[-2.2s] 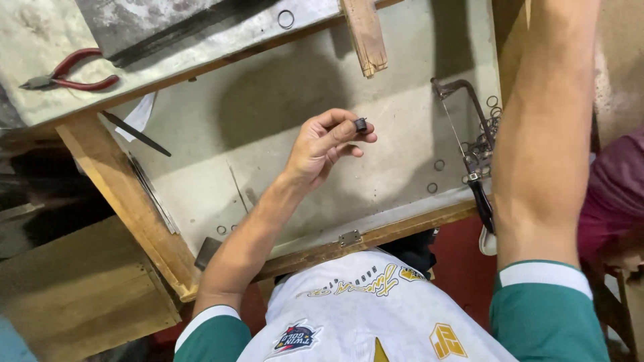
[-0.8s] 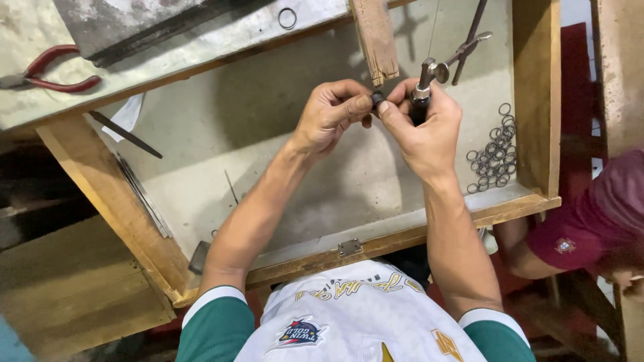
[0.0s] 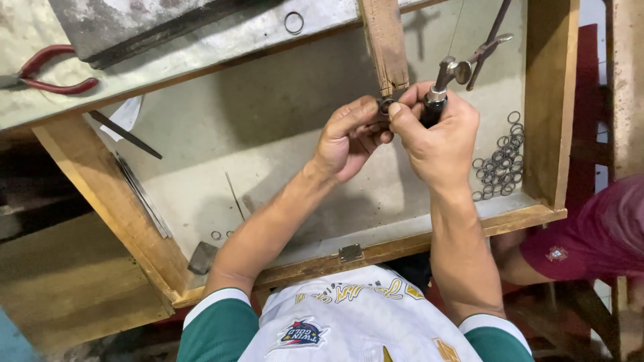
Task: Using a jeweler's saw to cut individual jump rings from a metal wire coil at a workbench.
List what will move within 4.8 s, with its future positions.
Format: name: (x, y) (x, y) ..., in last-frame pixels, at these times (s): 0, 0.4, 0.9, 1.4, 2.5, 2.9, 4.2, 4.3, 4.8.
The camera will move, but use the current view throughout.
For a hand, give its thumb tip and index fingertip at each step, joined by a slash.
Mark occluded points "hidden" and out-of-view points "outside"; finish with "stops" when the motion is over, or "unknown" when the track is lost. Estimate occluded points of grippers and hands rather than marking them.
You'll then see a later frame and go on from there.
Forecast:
jeweler's saw with black handle: (475, 52) (474, 49) (484, 61) (482, 57) (490, 67) (492, 69) (460, 114) (449, 104) (429, 95)
left hand: (373, 107)/(383, 110) (373, 106)/(388, 108) (375, 109)/(387, 109) (374, 107)/(384, 109) (376, 104)/(384, 100) (374, 103)/(384, 97) stops
right hand: (396, 105)/(402, 104) (396, 106)/(402, 105) (399, 107)/(407, 103) (395, 103)/(403, 99) (396, 100)/(404, 98) (400, 100)/(406, 100) (420, 160)/(408, 140) (417, 158)/(402, 143) (407, 143)/(401, 136)

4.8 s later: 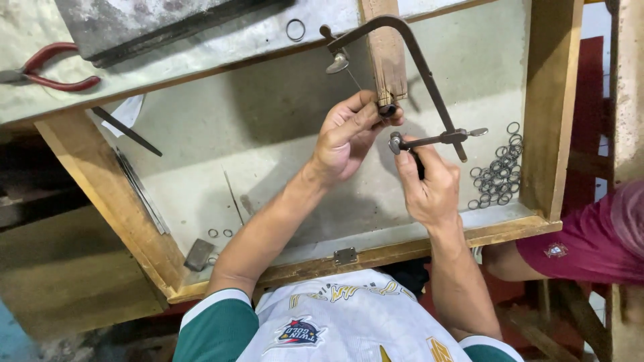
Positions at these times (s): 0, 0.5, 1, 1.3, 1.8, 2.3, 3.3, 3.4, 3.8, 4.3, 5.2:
jeweler's saw with black handle: (428, 106) (436, 101) (417, 130) (404, 130) stops
right hand: (405, 152)/(399, 143) (409, 156)/(388, 158) (387, 168)/(395, 140) (392, 172)/(394, 147) (390, 166)/(393, 146) (391, 168)/(393, 147) (394, 169)/(395, 145) stops

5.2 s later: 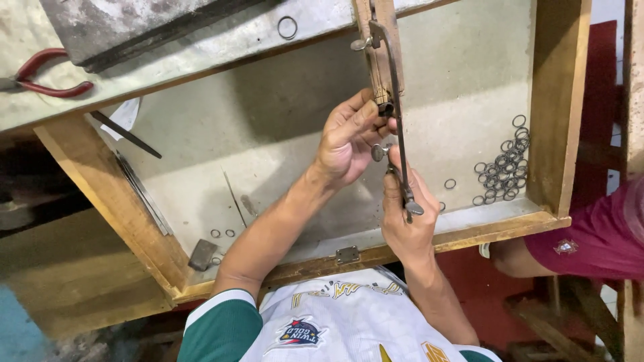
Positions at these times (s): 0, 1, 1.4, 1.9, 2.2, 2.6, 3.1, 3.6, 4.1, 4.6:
jeweler's saw with black handle: (399, 133) (398, 113) (395, 109) (394, 113) (394, 121) (395, 133) (398, 105) (398, 118) (397, 135) (394, 137)
right hand: (391, 173)/(392, 147) (390, 165)/(390, 137) (388, 158)/(388, 130) (389, 174)/(389, 148) (390, 168)/(391, 140) (390, 177)/(390, 149) (388, 159)/(389, 131) (391, 170)/(391, 142) (392, 182)/(391, 155) (389, 181)/(390, 153)

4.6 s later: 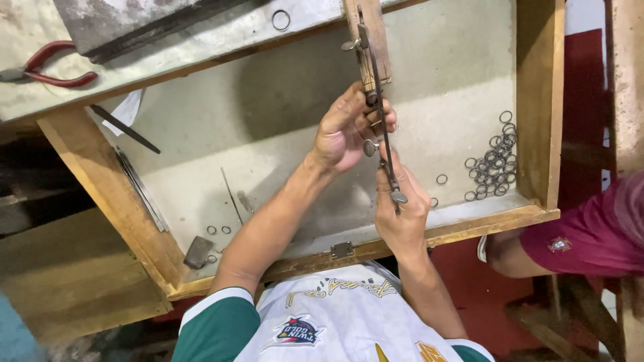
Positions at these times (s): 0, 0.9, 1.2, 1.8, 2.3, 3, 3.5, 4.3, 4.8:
jeweler's saw with black handle: (383, 126) (383, 125) (385, 129) (385, 127) (385, 110) (385, 113) (388, 165) (404, 199) (366, 204)
small metal jump ring: hidden hidden hidden hidden hidden hidden hidden (367, 201) (363, 215)
left hand: (360, 94)/(373, 93) (357, 94)/(373, 94) (359, 95)/(372, 96) (357, 92)/(374, 95) (358, 92)/(375, 93) (360, 93)/(376, 93) (365, 130)/(376, 111) (361, 205)/(363, 193) (359, 217)/(356, 211)
right hand: (380, 169)/(380, 141) (381, 165)/(381, 137) (384, 172)/(384, 145) (384, 171)/(382, 146) (382, 165)/(380, 137) (383, 162)/(380, 136) (380, 202)/(379, 181) (383, 234)/(379, 206) (371, 230)/(368, 219)

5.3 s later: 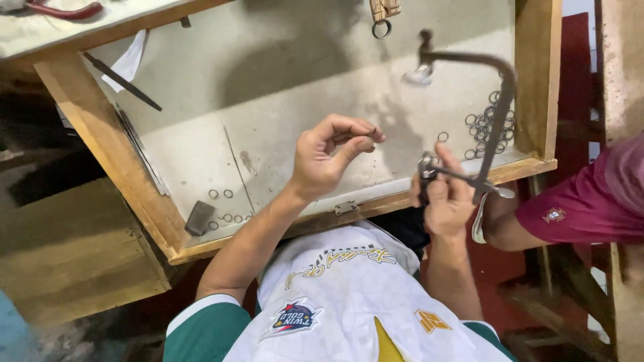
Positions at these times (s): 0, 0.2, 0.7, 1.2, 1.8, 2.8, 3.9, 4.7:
jeweler's saw with black handle: (478, 141) (502, 114) (485, 112) (499, 109) stops
dark metal wire coil: (381, 29) (381, 29) (381, 29) (381, 29) (381, 29) (409, 113) (391, 129) (389, 127)
small metal jump ring: (379, 139) (383, 136) (390, 159) (415, 139) hidden hidden hidden hidden
left hand: (371, 140)/(368, 135) (384, 148)/(381, 138) (383, 165)/(386, 156) (428, 143)/(427, 138) outside (371, 107)/(373, 93) (381, 135)/(383, 124) (384, 137)/(384, 126)
right hand: (430, 182)/(436, 151) (457, 163)/(474, 150) (467, 156)/(478, 143) (483, 144)/(496, 135) (410, 65)/(432, 56) (416, 119)/(427, 98) (390, 143)/(407, 113) (393, 137)/(405, 116)

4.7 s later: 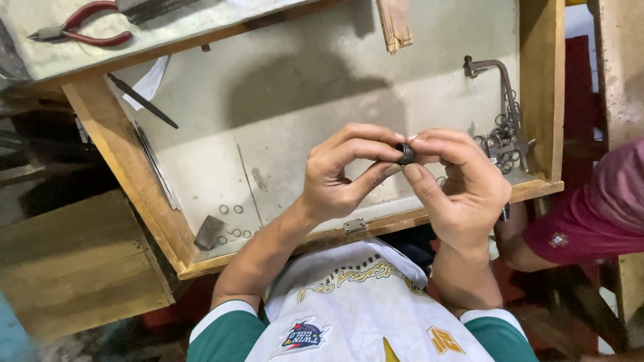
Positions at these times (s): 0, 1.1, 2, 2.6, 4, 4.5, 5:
dark metal wire coil: (404, 154) (400, 158) (393, 158) (386, 156) (354, 120) (369, 128) (362, 127)
left hand: (400, 164)/(401, 155) (397, 166)/(396, 159) (388, 166)/(389, 160) (381, 166)/(381, 159) (352, 127)/(350, 121) (361, 132)/(363, 130) (352, 132)/(356, 126)
right hand: (408, 163)/(419, 143) (403, 166)/(416, 148) (395, 167)/(408, 149) (389, 165)/(405, 151) unknown

